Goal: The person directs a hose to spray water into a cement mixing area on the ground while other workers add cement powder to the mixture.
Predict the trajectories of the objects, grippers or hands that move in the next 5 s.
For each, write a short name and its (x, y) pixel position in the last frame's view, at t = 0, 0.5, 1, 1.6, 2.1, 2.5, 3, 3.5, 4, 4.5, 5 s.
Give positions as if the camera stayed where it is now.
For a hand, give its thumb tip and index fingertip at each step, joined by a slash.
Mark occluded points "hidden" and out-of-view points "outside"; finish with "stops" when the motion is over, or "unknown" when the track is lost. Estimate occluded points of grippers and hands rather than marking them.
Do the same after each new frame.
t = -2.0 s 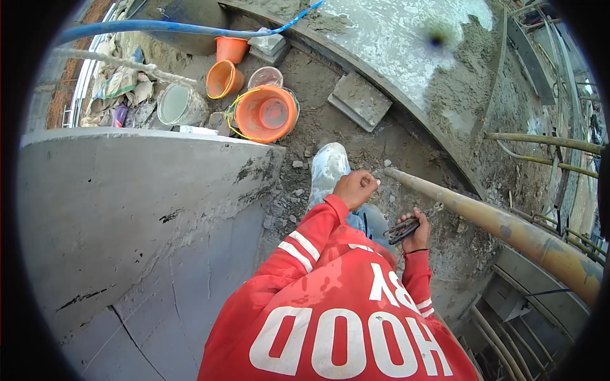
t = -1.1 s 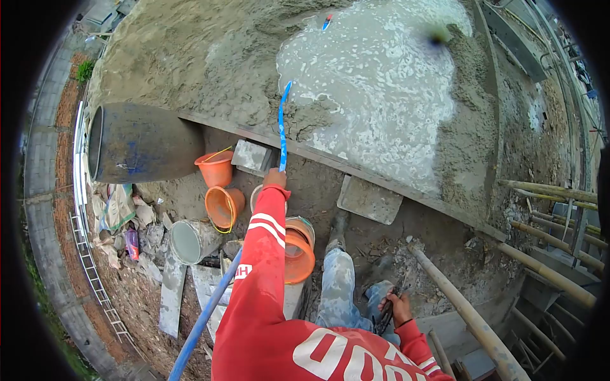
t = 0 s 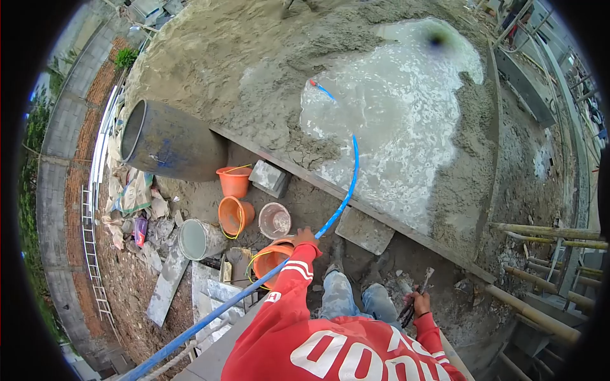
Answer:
blue water hose: (317, 236) (304, 256) stops
dark metal pincers: (417, 295) (390, 262) (421, 272) (413, 259) (405, 265) (404, 263) (394, 261) (396, 255) (403, 269) (400, 273) (407, 270)
left hand: (316, 237)/(310, 232) (381, 261)/(384, 259) (321, 259)/(323, 259) (375, 259)/(378, 268) (397, 264)/(393, 274) (364, 259)/(365, 263) (383, 259)/(375, 275) (387, 257)/(382, 272) (392, 267)/(384, 282) (367, 261)/(362, 265) (320, 271)/(319, 272)
right hand: (414, 293)/(415, 289) (387, 258)/(382, 256) (423, 262)/(419, 263) (413, 254)/(408, 254) (408, 251)/(401, 251) (410, 250)/(405, 249) (394, 257)/(391, 266) (407, 256)/(400, 261) (401, 259)/(392, 260) (412, 255)/(404, 259) (417, 255)/(409, 260)

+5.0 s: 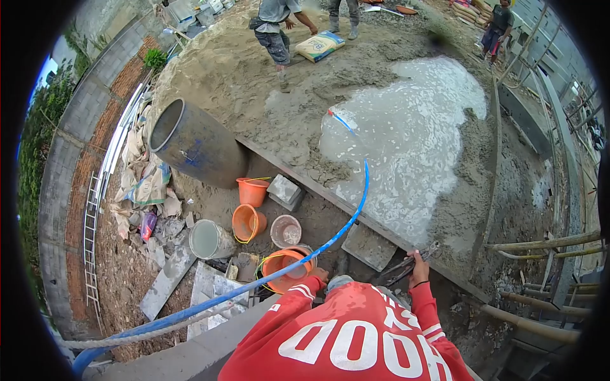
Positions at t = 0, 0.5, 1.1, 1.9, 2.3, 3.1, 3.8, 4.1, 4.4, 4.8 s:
left hand: (328, 272)/(326, 274) (339, 264)/(340, 267) (343, 275)/(341, 277) (343, 261)/(342, 261) (330, 271)/(330, 272) (335, 269)/(336, 271) (342, 263)/(341, 265) stops
right hand: (417, 250)/(410, 255) (413, 252)/(405, 257) (419, 254)/(410, 259) (419, 256)/(410, 260) (420, 256)/(411, 260) (422, 261)/(413, 264) stops

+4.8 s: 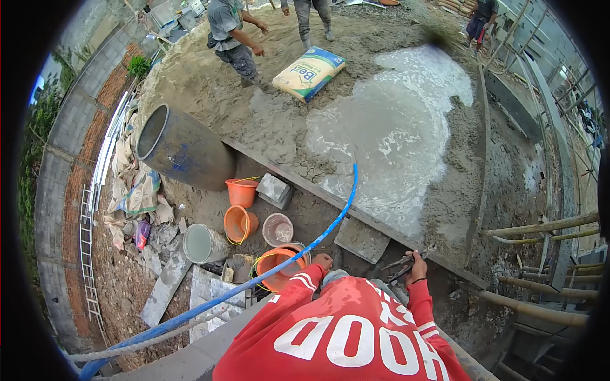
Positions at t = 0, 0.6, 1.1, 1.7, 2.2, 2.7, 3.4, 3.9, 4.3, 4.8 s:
left hand: (332, 259)/(332, 261) (351, 268)/(350, 267) (332, 262)/(330, 262) stops

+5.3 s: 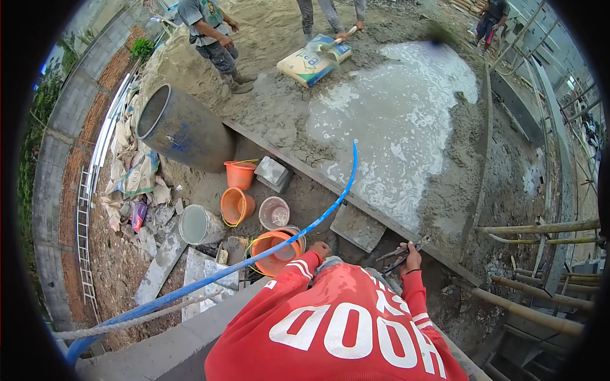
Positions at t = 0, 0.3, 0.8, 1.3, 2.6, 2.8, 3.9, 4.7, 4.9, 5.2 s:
blue water hose: (306, 231) (306, 231) (306, 231) (306, 231) (306, 231) (306, 231) (322, 214) (360, 263) (358, 264) (360, 248)
dark metal pincers: (403, 253) (404, 253) (403, 254) (403, 252) (390, 226) (392, 231) (388, 245) (403, 255) (404, 267) (403, 251)
left hand: (329, 249)/(328, 250) (329, 249)/(329, 251) (330, 249)/(329, 251) (330, 247)/(329, 248) (390, 240)/(393, 239) (385, 233)/(392, 237) (325, 220)/(314, 209) (369, 265)/(361, 268) (365, 268)/(356, 268) (363, 255)/(363, 250)
right hand: (411, 242)/(402, 244) (412, 242)/(403, 244) (412, 242)/(403, 244) (411, 242)/(402, 244) (390, 223)/(384, 222) (393, 229)/(389, 232) (382, 240)/(385, 237) (404, 243)/(403, 244) (407, 252)/(407, 254) (408, 235)/(408, 238)

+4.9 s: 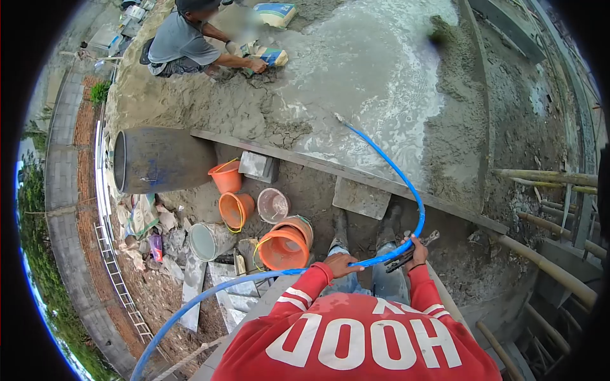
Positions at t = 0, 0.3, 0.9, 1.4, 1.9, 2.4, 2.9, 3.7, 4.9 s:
blue water hose: (355, 265) (346, 258) (323, 262) (328, 258) (328, 267) (312, 263) (306, 271) (311, 269) (315, 264)
dark metal pincers: (412, 251) (406, 238) (407, 213) (404, 240) (397, 239) (389, 222) (366, 225) (368, 230) (385, 249)
left hand: (362, 269)/(356, 267) (353, 262)/(354, 253) (338, 257)/(337, 251) (337, 258)/(333, 255) (334, 267)/(329, 265) (322, 257)/(318, 258) (314, 268)/(312, 268) (313, 266)/(314, 257) (315, 267)/(312, 251)
right hand: (413, 234)/(413, 235) (408, 218)/(410, 221) (402, 194)/(408, 203) (409, 221)/(408, 224) (396, 220)/(402, 225) (382, 204)/(388, 212) (356, 214)/(364, 214) (356, 217)/(363, 219) (381, 237)/(381, 239)

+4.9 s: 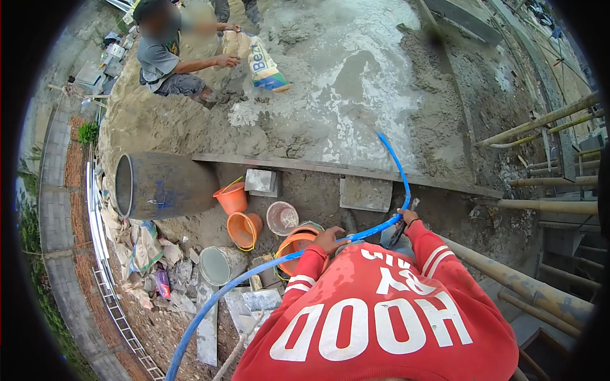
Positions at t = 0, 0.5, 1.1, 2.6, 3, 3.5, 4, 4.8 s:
blue water hose: (349, 239) (346, 235) (339, 238) (328, 209) (314, 171) (321, 235) (312, 199) (338, 239)
dark metal pincers: (404, 220) (400, 198) (393, 214) (429, 230) hidden hidden hidden hidden
left hand: (349, 242)/(341, 232) (346, 239)/(341, 231) (342, 241)/(335, 232) (334, 205)/(331, 214) (322, 162)/(321, 175) (327, 232)/(323, 241) (321, 194)/(315, 202) (341, 241)/(335, 242)
right hand: (398, 210)/(398, 212) (393, 185)/(397, 190) (389, 197)/(392, 202) (427, 221)/(423, 224) (425, 257)/(420, 259) (419, 257)/(415, 259) (416, 248)/(419, 247) (414, 256)/(417, 256)

